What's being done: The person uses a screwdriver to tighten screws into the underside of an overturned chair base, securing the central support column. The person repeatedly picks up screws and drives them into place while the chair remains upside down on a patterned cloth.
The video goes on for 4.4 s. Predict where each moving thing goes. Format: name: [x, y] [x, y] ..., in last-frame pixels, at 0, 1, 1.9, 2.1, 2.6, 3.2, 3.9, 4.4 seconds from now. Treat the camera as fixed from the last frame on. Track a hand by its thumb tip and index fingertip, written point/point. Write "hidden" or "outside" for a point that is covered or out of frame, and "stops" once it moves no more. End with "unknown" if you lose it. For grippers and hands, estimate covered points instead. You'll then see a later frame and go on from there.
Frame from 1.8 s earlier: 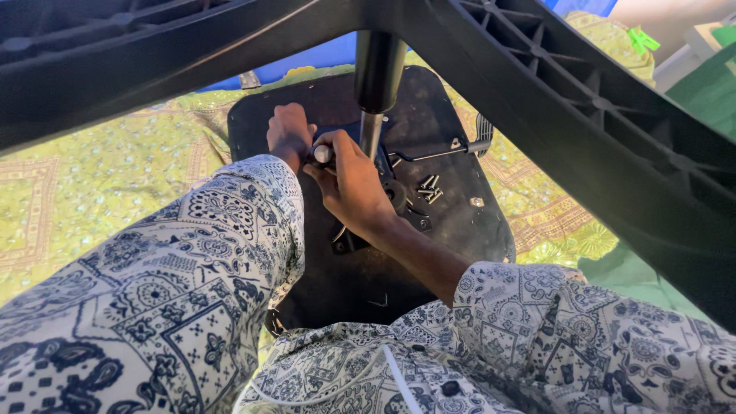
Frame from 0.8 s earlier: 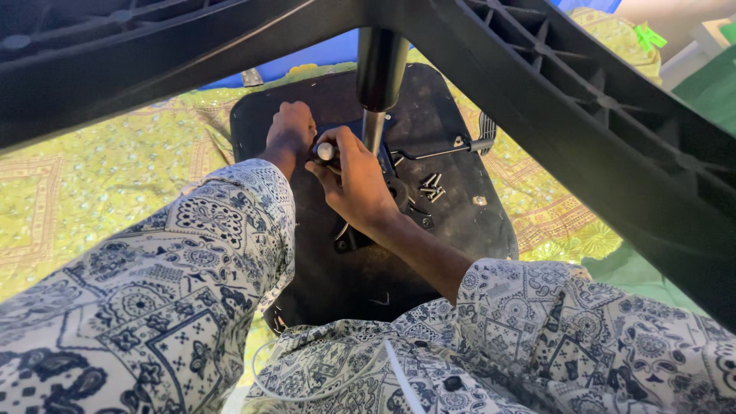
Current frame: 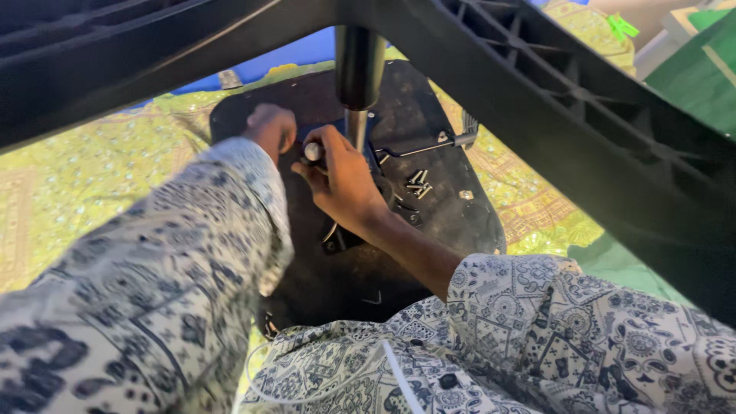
dark-handled screwdriver: [313, 152] [313, 176] [434, 268] [439, 272] [449, 256] [438, 250] [443, 259] [445, 263]
black star-shaped chair wheel base: [366, 9] [366, 9] [366, 9] [366, 9] [366, 9] [366, 9] [398, 116] [267, 126]
left hand: [289, 121]/[286, 125] [298, 193]/[302, 211] [369, 237]/[373, 238] [369, 236]/[376, 238] [370, 232]/[373, 236] [306, 199]/[368, 166] [342, 165]/[375, 190] [427, 164]/[436, 177]
right hand: [296, 167]/[311, 143] [307, 163]/[331, 146] [375, 225]/[390, 239] [379, 246]/[387, 246] [405, 224]/[411, 226] [411, 218]/[420, 206] [399, 230]/[412, 221] [395, 229]/[420, 226]

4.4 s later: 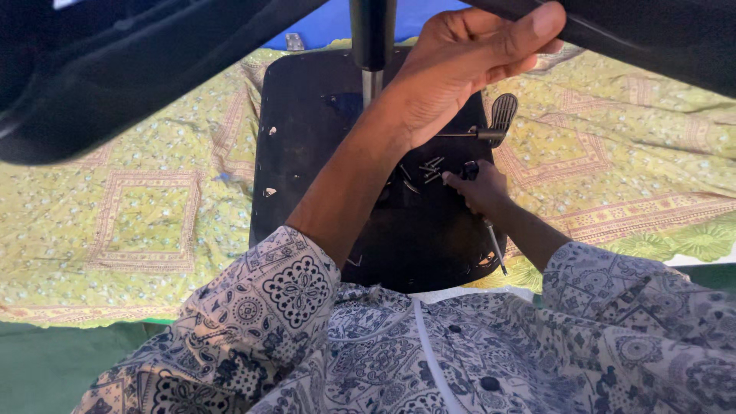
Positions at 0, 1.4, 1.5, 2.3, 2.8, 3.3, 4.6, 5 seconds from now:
dark-handled screwdriver: [485, 219] [486, 197] [473, 171] [458, 56] [439, 66] [435, 57] [441, 22] [433, 16]
black star-shaped chair wheel base: [374, 6] outside stops
left hand: [537, 42]/[529, 76] [408, 73]/[414, 61] [382, 103]/[383, 99] [403, 129]/[398, 123] [401, 128]/[392, 115] [406, 115]/[396, 111] [436, 31]/[422, 16] [437, 35]/[424, 25]
right hand: [442, 176]/[467, 179] [448, 154]/[460, 160] [452, 122]/[455, 126] [465, 56]/[494, 42] [445, 60]/[459, 50] [438, 46]/[461, 23] [437, 27]/[446, 4] [437, 24]/outside

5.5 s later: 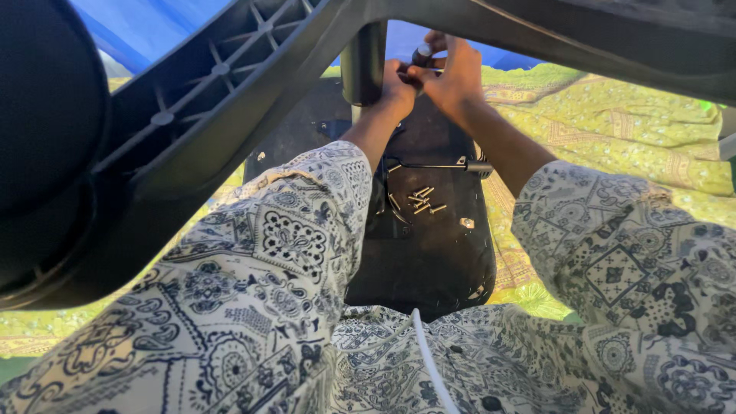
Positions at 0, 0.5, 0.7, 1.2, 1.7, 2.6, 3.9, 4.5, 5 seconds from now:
left hand: [421, 78]/[410, 75] [414, 73]/[407, 71] [413, 70]/[407, 69] [401, 60]/[399, 61] [413, 74]/[407, 63] [408, 82]/[406, 81] [412, 81]/[410, 77] [410, 78]/[407, 73] [407, 69]/[403, 64]
right hand: [414, 71]/[430, 40] [414, 72]/[418, 47] [415, 72]/[429, 41] [405, 71]/[418, 55] [419, 69]/[430, 42] [406, 77]/[415, 47] [405, 76]/[420, 54] stops

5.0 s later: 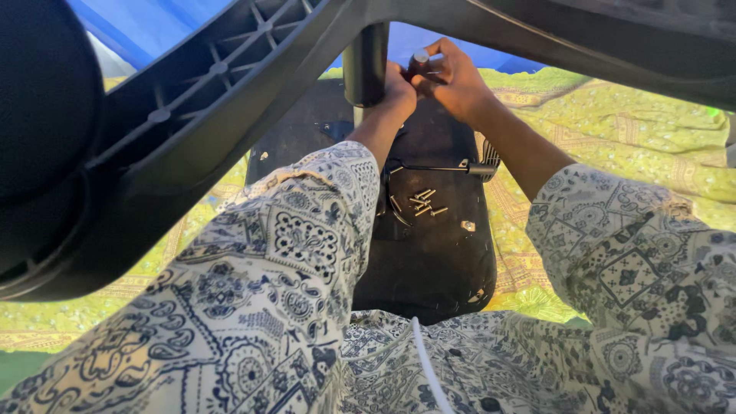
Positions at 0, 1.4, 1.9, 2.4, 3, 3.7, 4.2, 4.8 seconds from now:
left hand: [411, 76]/[408, 71] [407, 82]/[404, 82] [412, 88]/[409, 90] [417, 87]/[414, 87] [418, 89]/[413, 85] [389, 69]/[402, 77] [419, 86]/[405, 80] [415, 90]/[410, 81]

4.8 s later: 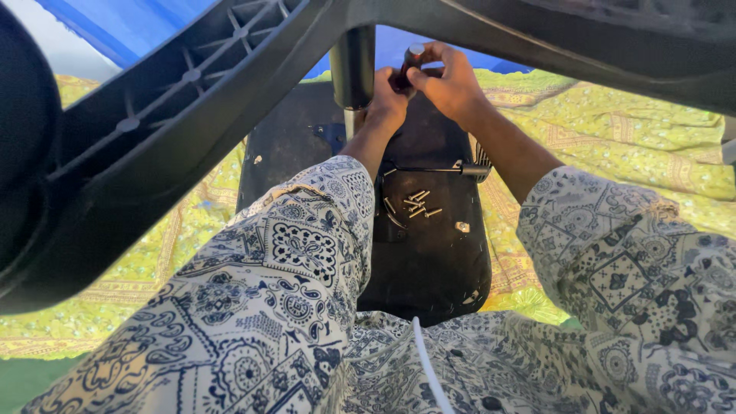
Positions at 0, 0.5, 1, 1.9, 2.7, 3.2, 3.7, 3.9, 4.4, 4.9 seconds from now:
left hand: [411, 85]/[406, 76] [411, 87]/[406, 82] [414, 88]/[404, 71] [405, 83]/[399, 70] [413, 83]/[413, 71] [398, 68]/[401, 71] [406, 70]/[403, 68] [409, 72]/[405, 69] [410, 88]/[404, 79] [415, 88]/[405, 73]
right hand: [410, 73]/[412, 55] [407, 76]/[413, 55] [414, 74]/[420, 53] [412, 68]/[414, 58] [415, 71]/[426, 46] [415, 73]/[421, 52] [415, 72]/[414, 44] [408, 71]/[418, 46] [401, 80]/[414, 58] [417, 76]/[434, 52]

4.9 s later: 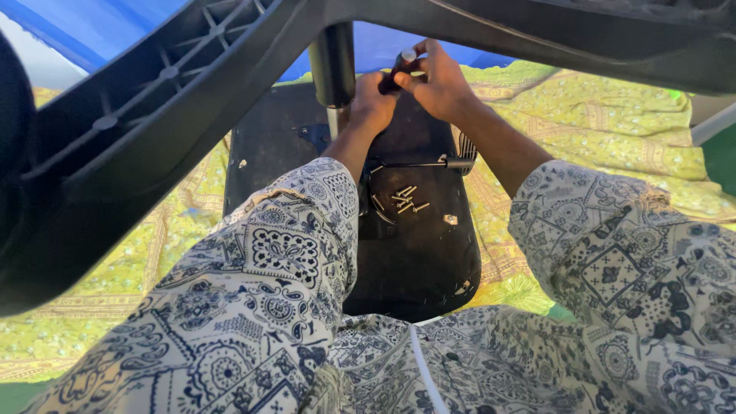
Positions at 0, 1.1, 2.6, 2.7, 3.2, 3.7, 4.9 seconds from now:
right hand: [399, 79]/[415, 55] [393, 80]/[395, 58] [393, 77]/[406, 45] [395, 76]/[407, 46] [388, 76]/[401, 42] [382, 85]/[402, 59] [387, 89]/[392, 55]

